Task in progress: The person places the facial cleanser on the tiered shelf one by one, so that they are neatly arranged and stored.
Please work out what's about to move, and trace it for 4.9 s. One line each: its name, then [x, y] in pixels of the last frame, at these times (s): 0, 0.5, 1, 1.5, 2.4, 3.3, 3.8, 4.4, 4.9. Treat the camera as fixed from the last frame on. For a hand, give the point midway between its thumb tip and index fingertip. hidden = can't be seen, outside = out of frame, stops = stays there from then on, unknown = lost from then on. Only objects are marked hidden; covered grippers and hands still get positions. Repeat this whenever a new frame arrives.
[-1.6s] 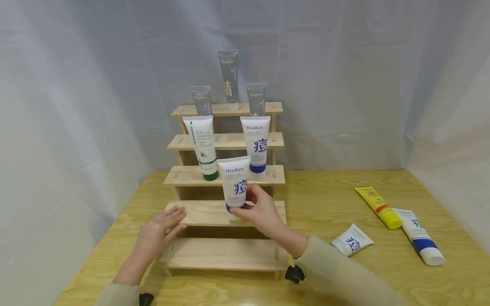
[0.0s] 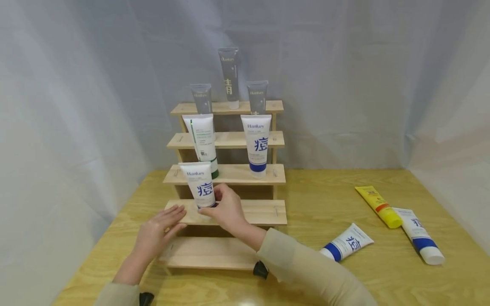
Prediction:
white and blue cleanser tube: [346, 243] [346, 243] [346, 243] [346, 243] [346, 243] [347, 244] [341, 244] [337, 242] [333, 236]
right hand: [197, 200] [203, 199] [227, 199] [258, 203] [307, 224] [334, 250] [334, 245] [326, 238] unknown

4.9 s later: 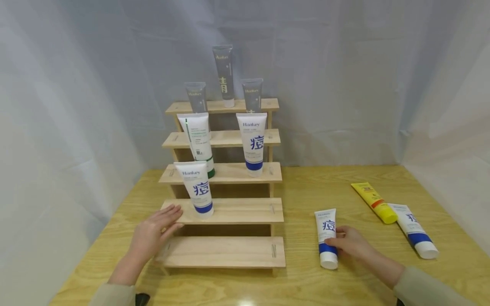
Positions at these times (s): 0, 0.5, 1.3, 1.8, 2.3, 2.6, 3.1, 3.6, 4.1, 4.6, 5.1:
white and blue cleanser tube: [329, 232] [326, 226] [304, 205] [285, 194] [268, 186] [261, 184] [255, 186] stops

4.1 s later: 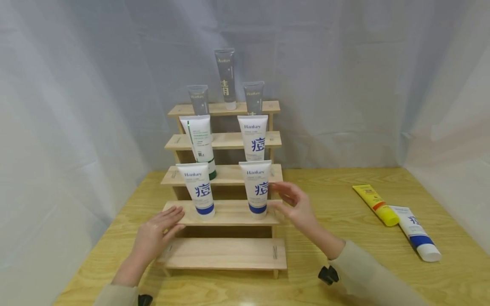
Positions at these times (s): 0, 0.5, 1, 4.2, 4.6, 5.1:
yellow cleanser tube: [375, 205] [375, 205] [375, 205] [363, 195] [355, 197] [338, 204]
right hand: [263, 192] [300, 193] [330, 194] [355, 200] [345, 204] [325, 211]

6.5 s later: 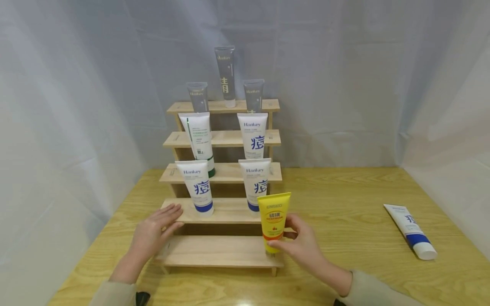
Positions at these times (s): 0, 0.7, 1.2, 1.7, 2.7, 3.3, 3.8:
yellow cleanser tube: [273, 222] [241, 226] [209, 228] [197, 232] [199, 236] stops
right hand: [261, 227] [231, 231] [204, 234] [193, 236] [196, 240] [235, 237] [297, 222]

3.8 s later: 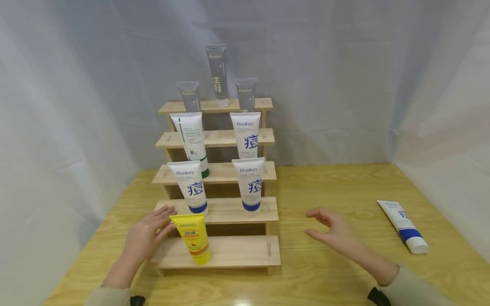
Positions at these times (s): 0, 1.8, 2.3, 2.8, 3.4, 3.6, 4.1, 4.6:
white and blue cleanser tube: [402, 225] hidden hidden [369, 217] [337, 218] [327, 220] [299, 224] hidden

